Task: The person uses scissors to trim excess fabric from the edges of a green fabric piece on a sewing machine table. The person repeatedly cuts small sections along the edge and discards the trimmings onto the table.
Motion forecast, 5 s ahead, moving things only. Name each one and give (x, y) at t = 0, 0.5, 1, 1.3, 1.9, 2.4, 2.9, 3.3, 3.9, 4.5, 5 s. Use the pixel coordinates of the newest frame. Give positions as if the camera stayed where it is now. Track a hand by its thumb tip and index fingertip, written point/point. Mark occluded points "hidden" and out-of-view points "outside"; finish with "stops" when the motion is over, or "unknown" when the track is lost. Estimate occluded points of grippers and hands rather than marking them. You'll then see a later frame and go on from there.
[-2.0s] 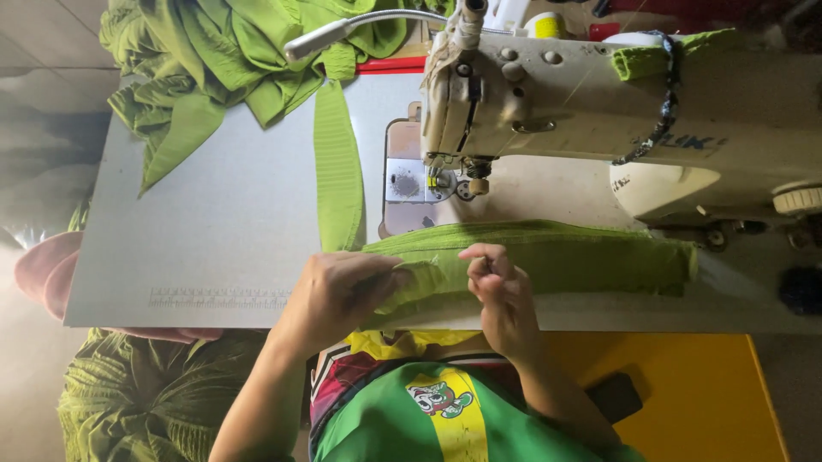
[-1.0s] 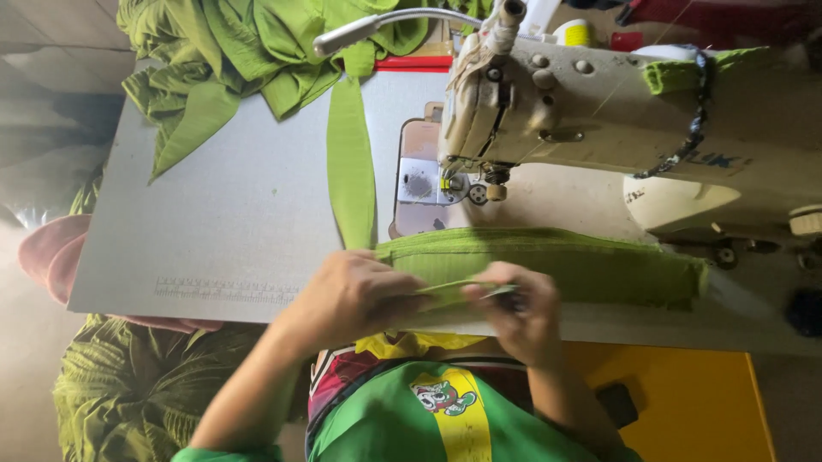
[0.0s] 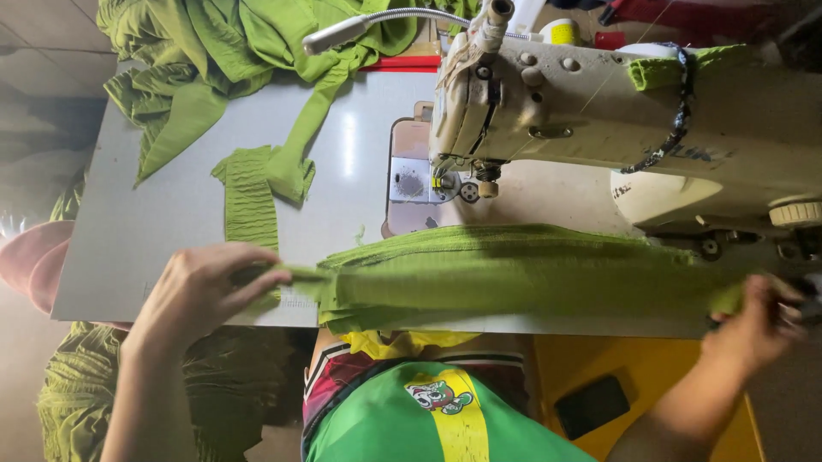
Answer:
small black thread scissors: (786, 308) (715, 278) (658, 279) (420, 317) (364, 309) (356, 308) (416, 268) (488, 247) (586, 293) (713, 270) (709, 268)
green fabric strip: (527, 282) (512, 275) (494, 276) (500, 266) (498, 260) (497, 261) (504, 266) (504, 266) (504, 266) hidden hidden
green fabric strip: (250, 212) (251, 196) (247, 211) (239, 210) (238, 220) (234, 222) (222, 209) (229, 211) (292, 246) (508, 276) (499, 267)
green fabric strip: (308, 124) (308, 124) (308, 124) (308, 124) (308, 124) (308, 124) (308, 124) (308, 124) (308, 124) (290, 160) (299, 159)
left hand: (281, 289)/(281, 272) (297, 261)/(284, 256) (295, 249)/(300, 260) (314, 261)/(305, 267) (302, 269)/(297, 282) (301, 281)/(298, 289) (231, 255)/(237, 260) (294, 244)/(300, 246) (411, 297)/(406, 303) (313, 286)/(306, 305) (322, 269)/(325, 273)
right hand: (761, 283)/(781, 295) (702, 261)/(709, 261) (649, 256)/(642, 253) (435, 298)/(397, 294) (367, 276)/(340, 308) (358, 280)/(342, 310) (392, 315)/(417, 292) (454, 263)/(435, 236) (542, 269)/(550, 252) (693, 250)/(702, 252) (683, 250)/(707, 253)

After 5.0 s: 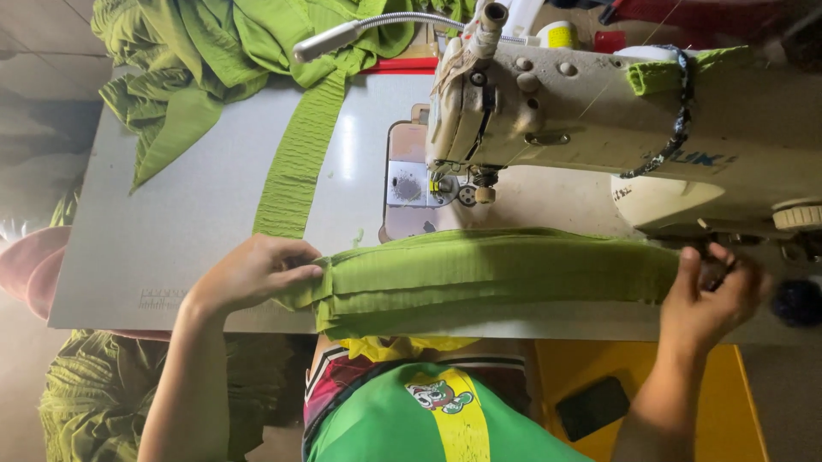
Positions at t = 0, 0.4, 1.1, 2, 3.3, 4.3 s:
small black thread scissors: (714, 267) (420, 317) (357, 317) (418, 291) (355, 337) (347, 328)
green fabric strip: (298, 160) (306, 165) (309, 164) (311, 209) (484, 272) (485, 277)
left hand: (321, 271)/(325, 275) (312, 261)/(320, 268) (310, 266)/(310, 289) (335, 322)/(342, 310) (307, 289)/(310, 296) (318, 287)/(323, 296)
right hand: (687, 249)/(711, 252) (434, 280)/(396, 300) (354, 280)/(330, 313) (388, 297)/(394, 288) (355, 302)/(332, 337) (344, 290)/(336, 345)

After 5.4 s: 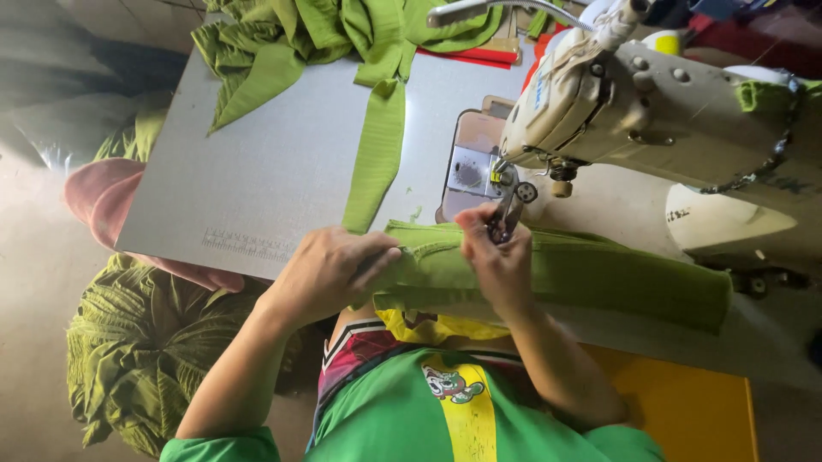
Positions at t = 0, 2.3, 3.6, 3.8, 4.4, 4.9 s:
small black thread scissors: (502, 218) (452, 223) (475, 293) (480, 308) (735, 342) (810, 336)
green fabric strip: (378, 157) (573, 272) stops
green fabric strip: hidden (402, 158) (327, 223) (347, 265) (518, 325) (571, 315)
green fabric strip: hidden hidden (389, 126) (389, 126) (303, 234) (329, 254)
left hand: (394, 254)/(396, 259) (387, 305)/(375, 220) (359, 274)/(315, 282) (378, 333)/(338, 324) (356, 326)/(303, 302) (332, 284)/(309, 278)
right hand: (457, 220)/(450, 231) (421, 262)/(425, 250) (383, 333)/(419, 292) (429, 352)/(468, 323) (674, 359)/(702, 348) (757, 331)/(770, 324)

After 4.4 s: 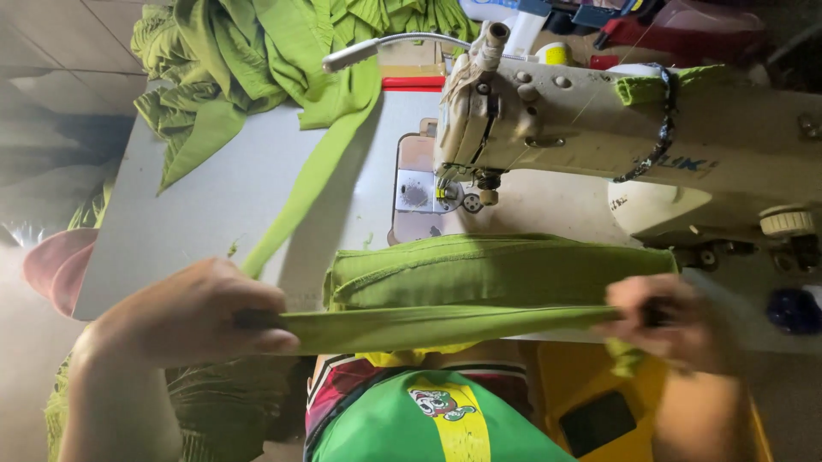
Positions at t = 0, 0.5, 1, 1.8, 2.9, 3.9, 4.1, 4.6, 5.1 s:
small black thread scissors: (658, 312) (757, 297) (777, 301) (775, 280) (714, 265) (434, 316) (354, 322) (366, 323) (728, 308)
green fabric strip: (450, 326) (523, 311) (538, 318) (517, 307) (514, 283) (497, 272) stops
green fabric strip: (238, 269) (279, 286) (276, 279) (264, 308) (255, 324) (248, 323) (248, 329) (375, 316) (500, 304)
green fabric strip: (315, 173) (315, 173) (315, 173) (315, 173) (315, 173) (315, 173) (315, 173) (315, 173) (330, 192)
left hand: (295, 350)/(240, 334) (282, 314)/(257, 311) (283, 364)/(310, 357) (288, 316)/(301, 315) (286, 271)/(283, 285) (309, 263)/(310, 270) (311, 264)/(311, 271) (310, 275)/(313, 277) (332, 332)/(341, 327)
right hand: (611, 337)/(630, 323) (710, 300)/(721, 292) (739, 302)/(743, 292) (729, 278)/(738, 273) (680, 257)/(689, 256) (441, 301)/(408, 312) (351, 289)/(325, 325) (354, 301)/(346, 321) (677, 280)/(694, 289)

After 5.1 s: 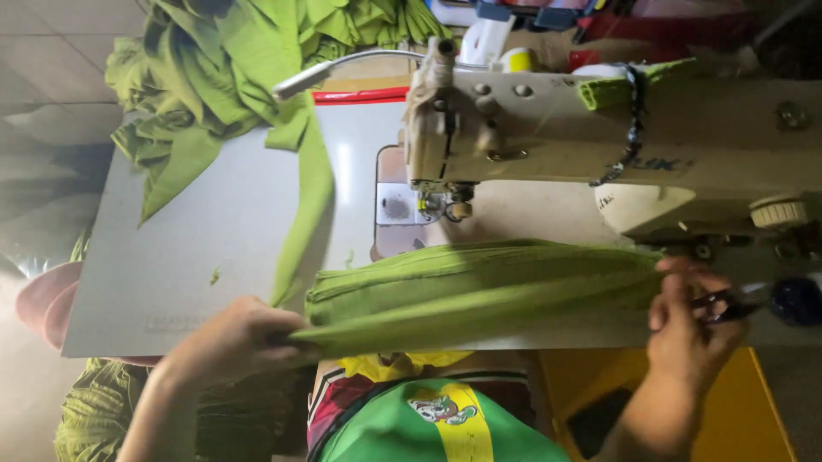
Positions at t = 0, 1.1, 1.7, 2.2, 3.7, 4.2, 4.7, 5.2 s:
small black thread scissors: (724, 304) (439, 344) (355, 353) (350, 352) (714, 252) (367, 338) (356, 340) (420, 335)
green fabric strip: (488, 314) (488, 289) (475, 295) (480, 295) hidden hidden hidden hidden
green fabric strip: (308, 212) (278, 203) (284, 212) (289, 220) (506, 281) (492, 283) (486, 287) (496, 289)
green fabric strip: hidden hidden hidden hidden (259, 266) (246, 261) (242, 266) (232, 310)
left hand: (315, 356)/(325, 350) (307, 301)/(315, 299) (316, 314)/(314, 312) (321, 313)/(326, 316) (332, 306)/(302, 302) (316, 297)/(316, 297) (316, 305)/(313, 303) (360, 363)/(353, 365)
right hand: (670, 278)/(688, 286) (473, 326)/(427, 309) (354, 319)/(333, 348) (349, 317)/(338, 353) (695, 245)/(706, 250) (368, 305)/(344, 344) (353, 306)/(337, 345) (373, 343)/(380, 331)

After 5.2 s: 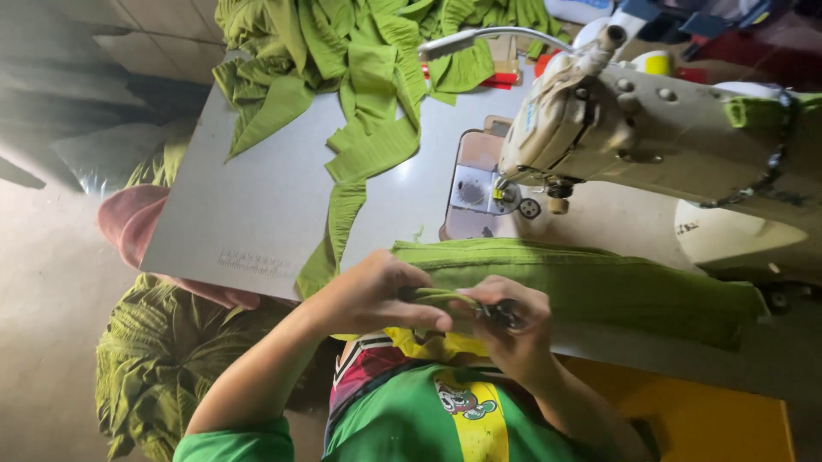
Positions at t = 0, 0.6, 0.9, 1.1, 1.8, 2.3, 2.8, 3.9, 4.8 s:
small black thread scissors: (502, 312) (534, 333) (549, 343) (558, 349) outside (769, 293) (495, 334) (415, 273) hidden
green fabric strip: (327, 250) (421, 345) (472, 337) (470, 314) (576, 351) (562, 299) (569, 278) (574, 276) (585, 279)
green fabric strip: (376, 148) (361, 228) (367, 237) (375, 218) (337, 246) (328, 253) (349, 226) (356, 229) (593, 338)
left hand: (445, 325)/(431, 327) (360, 329)/(346, 327) (481, 335)/(446, 336) (389, 280)/(383, 258) (321, 295)/(311, 294) (352, 251)/(357, 256) (379, 248)/(384, 257) (394, 258)/(395, 272) (404, 306)/(390, 315)
right hand: (451, 311)/(462, 300) outside (516, 410)/(500, 316) (521, 366)/(515, 334) (778, 370)/(780, 369) (744, 296)/(770, 286) (512, 315)/(483, 305) (422, 273)/(409, 306) outside

